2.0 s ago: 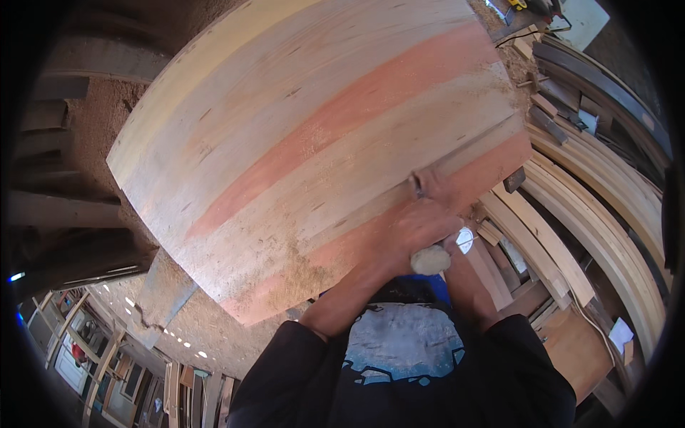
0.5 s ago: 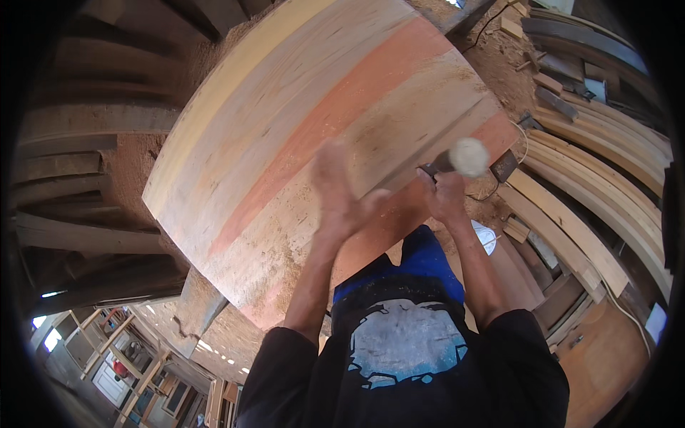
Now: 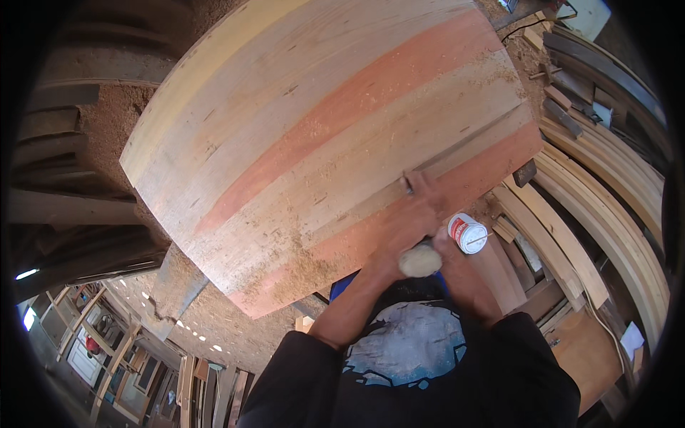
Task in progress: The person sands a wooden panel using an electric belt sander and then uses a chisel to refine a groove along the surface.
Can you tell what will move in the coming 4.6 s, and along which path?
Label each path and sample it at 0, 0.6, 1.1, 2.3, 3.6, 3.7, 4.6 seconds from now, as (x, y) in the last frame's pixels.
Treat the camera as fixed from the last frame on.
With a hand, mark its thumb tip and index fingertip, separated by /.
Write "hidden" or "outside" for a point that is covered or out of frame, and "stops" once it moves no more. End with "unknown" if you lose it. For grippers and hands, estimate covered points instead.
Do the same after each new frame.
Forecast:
chisel with a dark handle and round pale cap: (414, 219) (406, 229) (406, 222) (527, 130) (526, 227) (534, 228) (552, 180)
left hand: (449, 240)/(444, 232) (437, 242)/(429, 241) (441, 240)/(435, 235) (554, 144)/(547, 141) (421, 190)/(399, 158) (428, 179)/(404, 151) (417, 182)/(387, 167)
right hand: (414, 205)/(411, 173) (399, 196)/(399, 189) (402, 190)/(404, 180) (489, 138)/(490, 129) (537, 208)/(526, 200) (545, 212)/(535, 208) (545, 152)/(539, 152)

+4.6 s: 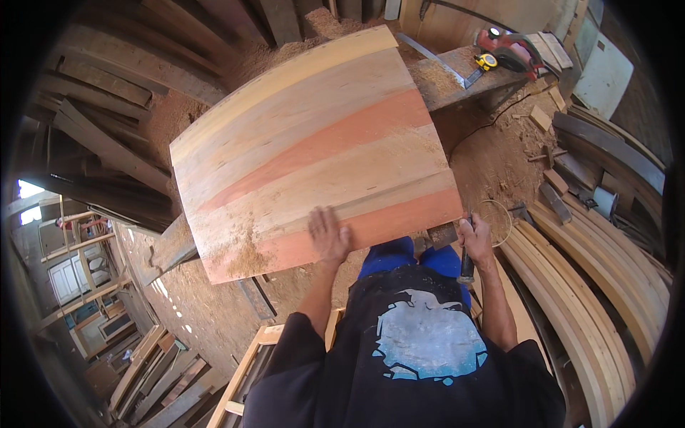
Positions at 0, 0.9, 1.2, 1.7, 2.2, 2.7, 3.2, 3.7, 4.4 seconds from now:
chisel with a dark handle and round pale cap: (468, 248) (468, 179) (462, 169) (449, 175) (430, 213) (439, 210) (400, 219) (393, 222) (378, 226)
left hand: (346, 226)/(325, 208) (412, 199)/(391, 186) (418, 206)/(400, 187) (385, 214)/(367, 197) (431, 248)/(435, 204) (458, 228)/(452, 214) (409, 226)/(402, 219) (402, 228)/(395, 223) (377, 229)/(371, 229)
right hand: (462, 220)/(460, 221) (454, 168)/(450, 168) (450, 162)/(447, 162) (441, 168)/(436, 153) (432, 197)/(432, 181) (434, 204)/(436, 186) (408, 206)/(412, 197) (394, 214)/(400, 203) (386, 211)/(392, 203)

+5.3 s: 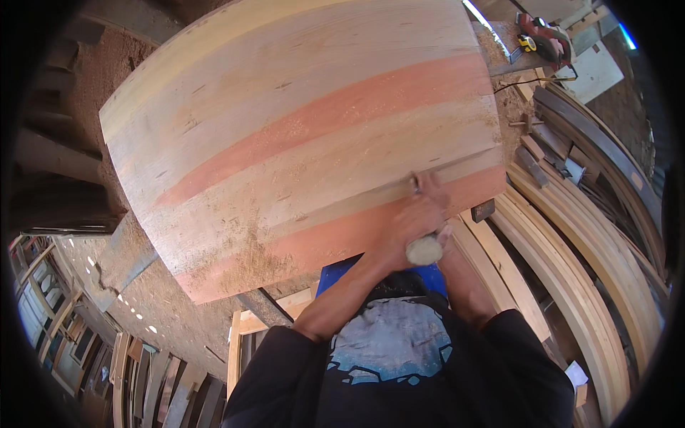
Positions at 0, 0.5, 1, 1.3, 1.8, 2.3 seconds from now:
chisel with a dark handle and round pale cap: (420, 216) (386, 234) (362, 239) (355, 248) (453, 230) (501, 240)
left hand: (443, 232)/(437, 231) (415, 253)/(411, 248) (395, 256)/(388, 254) (394, 274)/(384, 278) (403, 229)/(395, 191) (443, 180)/(439, 150)
right hand: (409, 190)/(413, 175) (387, 200)/(390, 192) (352, 214)/(359, 202) (340, 224)/(347, 213) (462, 209)/(445, 203) (509, 225)/(503, 225)

